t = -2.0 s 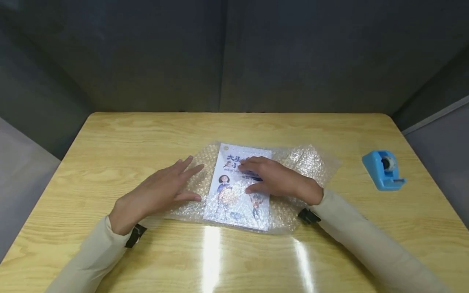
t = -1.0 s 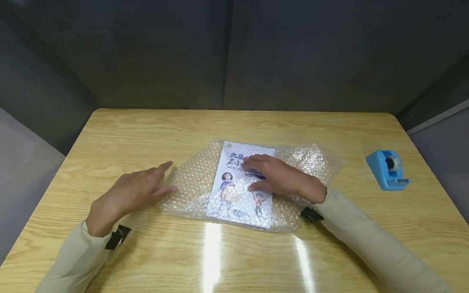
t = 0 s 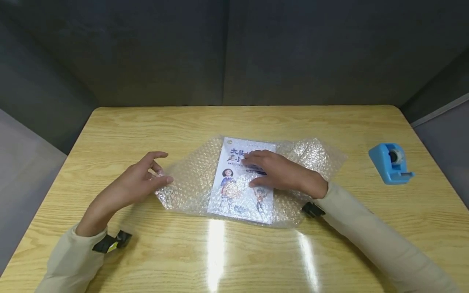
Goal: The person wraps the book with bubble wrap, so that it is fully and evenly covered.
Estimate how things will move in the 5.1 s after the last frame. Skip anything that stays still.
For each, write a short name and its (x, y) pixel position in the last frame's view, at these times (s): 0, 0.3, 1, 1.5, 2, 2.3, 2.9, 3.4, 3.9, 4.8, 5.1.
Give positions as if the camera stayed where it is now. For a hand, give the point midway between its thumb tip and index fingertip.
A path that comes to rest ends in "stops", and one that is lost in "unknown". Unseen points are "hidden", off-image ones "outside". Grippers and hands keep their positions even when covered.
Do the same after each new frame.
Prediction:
clear bubble wrap sheet: (247, 181) (248, 182) (250, 183) (255, 183) (260, 185) (262, 187) stops
left hand: (179, 166) (181, 163) (193, 162) (216, 167) (235, 172) (243, 177) (249, 177) (256, 185) (260, 194) (247, 203) (246, 195)

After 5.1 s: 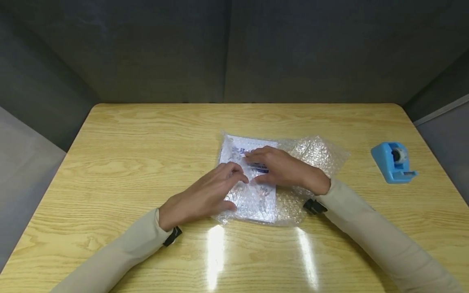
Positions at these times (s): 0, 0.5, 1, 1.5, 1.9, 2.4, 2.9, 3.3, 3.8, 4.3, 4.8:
right hand: (255, 170) (254, 171) (254, 165) (256, 169) (256, 169) (259, 169) (273, 157) (301, 147) (329, 143) (338, 146) (342, 150)

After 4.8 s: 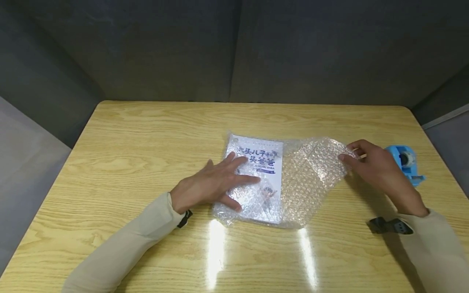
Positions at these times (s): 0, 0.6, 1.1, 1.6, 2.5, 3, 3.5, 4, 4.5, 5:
clear bubble wrap sheet: (276, 179) (276, 178) (273, 178) (269, 179) (260, 180) (258, 180) (257, 181) stops
right hand: (348, 152) (346, 150) (334, 150) (321, 155) (289, 170) (279, 174) (273, 175) (267, 173) (263, 171) (260, 174)

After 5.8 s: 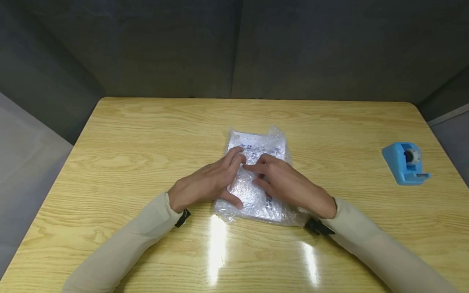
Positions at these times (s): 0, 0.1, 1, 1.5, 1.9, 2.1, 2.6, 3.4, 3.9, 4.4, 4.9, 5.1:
left hand: (251, 185) (249, 187) (248, 190) (252, 188) (252, 192) (249, 195) stops
right hand: (256, 173) (255, 173) (256, 173) (256, 174) (255, 173) (255, 174) (255, 174) (265, 169) (288, 169) (345, 163) (412, 162) (425, 165)

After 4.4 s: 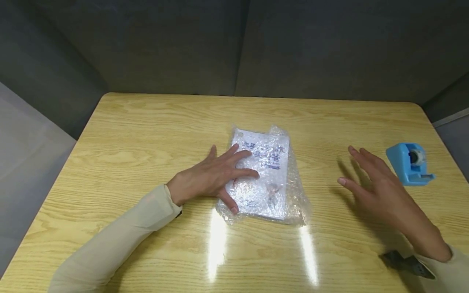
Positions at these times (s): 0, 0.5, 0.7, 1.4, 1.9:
right hand: (350, 163) (416, 163) (429, 166) (426, 167) unknown

